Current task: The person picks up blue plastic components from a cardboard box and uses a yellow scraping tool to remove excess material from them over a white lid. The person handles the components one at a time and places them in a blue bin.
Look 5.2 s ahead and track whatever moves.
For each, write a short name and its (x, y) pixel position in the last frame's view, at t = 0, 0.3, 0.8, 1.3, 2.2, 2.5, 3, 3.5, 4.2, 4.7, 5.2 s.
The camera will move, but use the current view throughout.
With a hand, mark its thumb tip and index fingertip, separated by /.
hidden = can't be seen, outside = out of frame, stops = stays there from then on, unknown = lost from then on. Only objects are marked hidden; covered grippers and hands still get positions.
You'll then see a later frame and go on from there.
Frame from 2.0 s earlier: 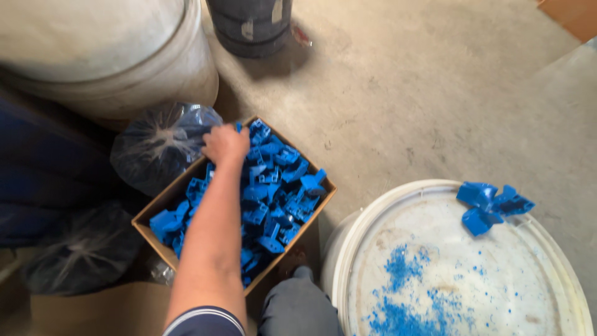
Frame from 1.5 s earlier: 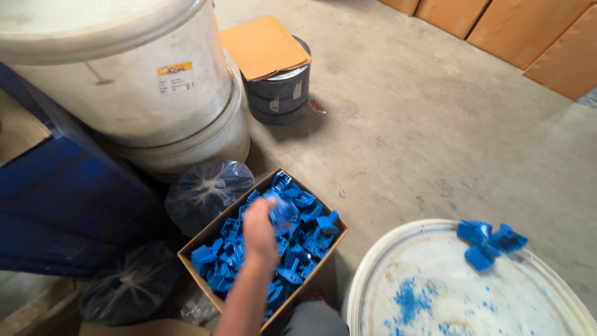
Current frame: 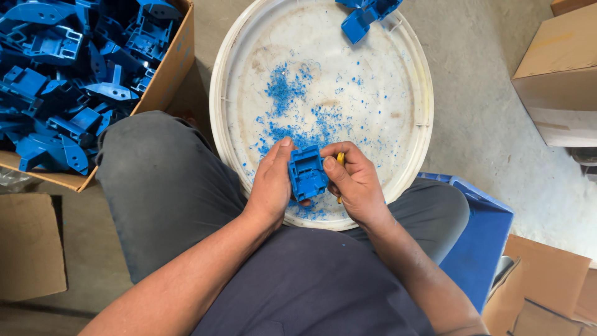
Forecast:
blue plastic component: (307, 174) (308, 175) (309, 176) (315, 178) (317, 191) (315, 189) (314, 191) (315, 195) (314, 193) stops
yellow utility knife: (340, 166) (340, 167) (339, 168) (349, 161) (352, 195) (340, 202) (335, 203) (332, 207) (329, 206) (331, 199) (330, 197)
left hand: (285, 140)/(302, 155) (284, 141)/(305, 158) (284, 140)/(308, 165) (281, 144)/(313, 161) (341, 226)/(328, 177) (339, 226)/(328, 178) (335, 224)/(328, 183) (330, 226)/(330, 187) (337, 222)/(328, 186) (341, 220)/(325, 183) (339, 220)/(318, 176)
right hand: (328, 162)/(322, 157) (329, 161)/(322, 159) (328, 161)/(321, 160) (334, 161)/(327, 158) (359, 199)/(347, 188) (343, 207)/(340, 193) (342, 211)/(341, 197) (335, 215)/(339, 203) (337, 215)/(338, 202) (338, 208)/(338, 194) (334, 204)/(331, 192)

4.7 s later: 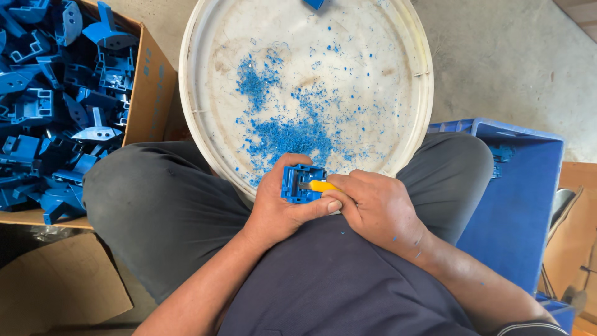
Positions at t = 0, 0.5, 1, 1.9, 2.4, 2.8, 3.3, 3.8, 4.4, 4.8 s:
left hand: (336, 206)/(314, 171) (336, 206)/(308, 165) (337, 204)/(306, 163) (329, 214)/(314, 173) (329, 217)/(317, 176) (329, 216)/(317, 175) (330, 217)/(318, 177) (329, 216)/(318, 176) (331, 214)/(318, 175) (333, 207)/(315, 172)

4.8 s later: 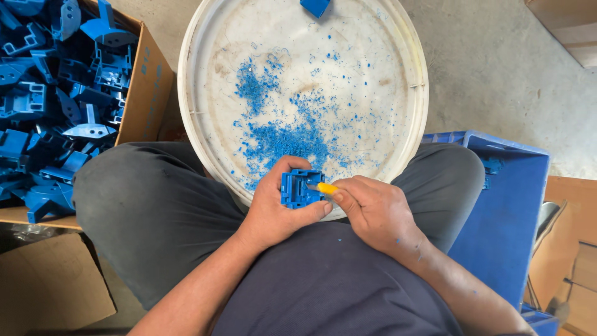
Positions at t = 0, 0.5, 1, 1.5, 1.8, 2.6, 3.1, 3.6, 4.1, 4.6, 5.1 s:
right hand: (334, 192)/(332, 187) (332, 199)/(331, 192) (332, 199)/(331, 191) (331, 198)/(332, 189) (331, 198)/(332, 188) (337, 195)/(343, 198) (336, 195)/(341, 198) (332, 198)/(331, 183) (338, 184)/(339, 188) stops

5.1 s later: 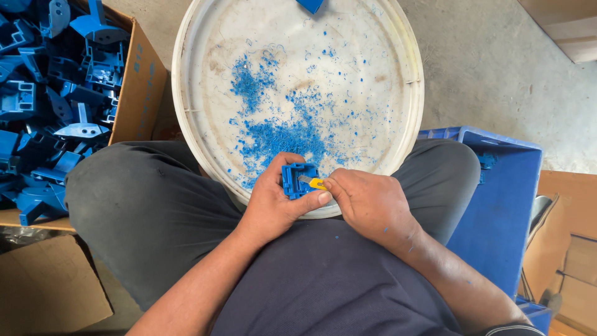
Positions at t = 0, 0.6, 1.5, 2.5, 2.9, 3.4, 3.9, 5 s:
blue plastic component: (299, 181) (303, 182) (299, 182) (303, 189) (302, 187) (301, 188) (303, 189) (311, 190)
yellow utility knife: (318, 184) (324, 181) (327, 179) (320, 191) (329, 184) (325, 188) (325, 189) (329, 195)
left hand: (328, 199)/(309, 169) (331, 202)/(307, 167) (327, 199)/(307, 169) (328, 205)/(311, 175) (329, 213)/(308, 169) (330, 214)/(308, 169) (330, 214)/(308, 170) (330, 217)/(320, 175)
right hand: (328, 184)/(333, 187) (331, 187)/(328, 177) (332, 189)/(329, 177) (332, 196)/(325, 187) (334, 190)/(330, 179) (332, 194)/(327, 175) (332, 195)/(328, 178) (339, 201)/(335, 195)

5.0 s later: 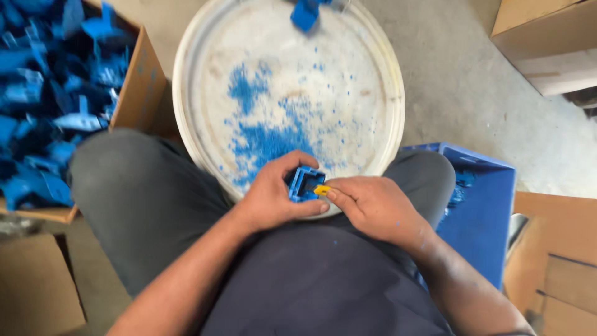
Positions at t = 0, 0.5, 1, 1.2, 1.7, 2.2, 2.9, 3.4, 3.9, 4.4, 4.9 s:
blue plastic component: (306, 184) (299, 177) (298, 171) (298, 167) (293, 162) (294, 160) (296, 173) (314, 158) (316, 157) (308, 162) (292, 163)
yellow utility knife: (323, 190) (334, 178) (339, 173) (334, 170) (325, 167) (329, 160) (318, 162) (333, 157) (334, 157) (329, 149) (319, 159)
left hand: (324, 209)/(314, 171) (319, 208)/(308, 161) (316, 199)/(306, 156) (319, 192)/(304, 154) (317, 185)/(298, 152) (316, 176)/(299, 153) (318, 191)/(295, 170) (320, 176)/(314, 155) (320, 178)/(311, 150) (318, 174)/(307, 142) (295, 170)/(281, 145)
right hand: (332, 194)/(327, 191) (337, 181)/(332, 168) (327, 180)/(323, 167) (322, 177)/(321, 169) (315, 173)/(311, 168) (317, 167)/(313, 162) (309, 170)/(312, 174) (327, 154)/(325, 161) (329, 151)/(325, 159) (331, 153)/(321, 156) (322, 159)/(319, 155)

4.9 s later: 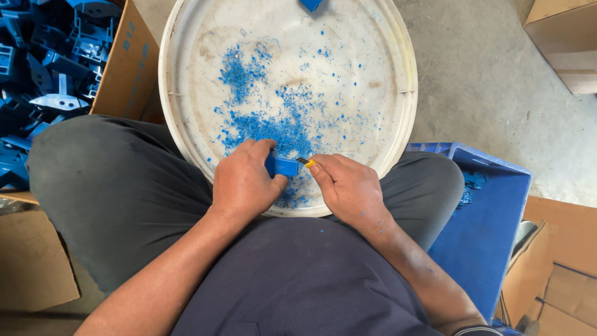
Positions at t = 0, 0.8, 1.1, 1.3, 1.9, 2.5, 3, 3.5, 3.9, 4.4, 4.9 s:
blue plastic component: (282, 165) (277, 161) (277, 163) (280, 168) (285, 168) (275, 180) (276, 184) (274, 186) (272, 182) (275, 187) (275, 190)
yellow utility knife: (310, 164) (302, 178) (317, 164) (316, 170) (322, 161) (318, 171) (311, 176) (309, 178) (308, 180) (310, 178) (310, 175)
left hand: (284, 173)/(272, 145) (277, 170)/(264, 142) (284, 177)/(268, 156) (287, 184)/(273, 165) (298, 176)/(282, 161) (276, 148)/(270, 163) (277, 145)/(261, 169) (278, 147)/(263, 170) (271, 147)/(265, 164) (277, 154)/(281, 159) (280, 155)/(284, 163)
right hand: (312, 165)/(311, 159) (305, 179)/(305, 175) (318, 170)/(313, 157) (300, 180)/(302, 158) (310, 168)/(307, 164) (294, 186)/(311, 168) (288, 188)/(313, 178) stops

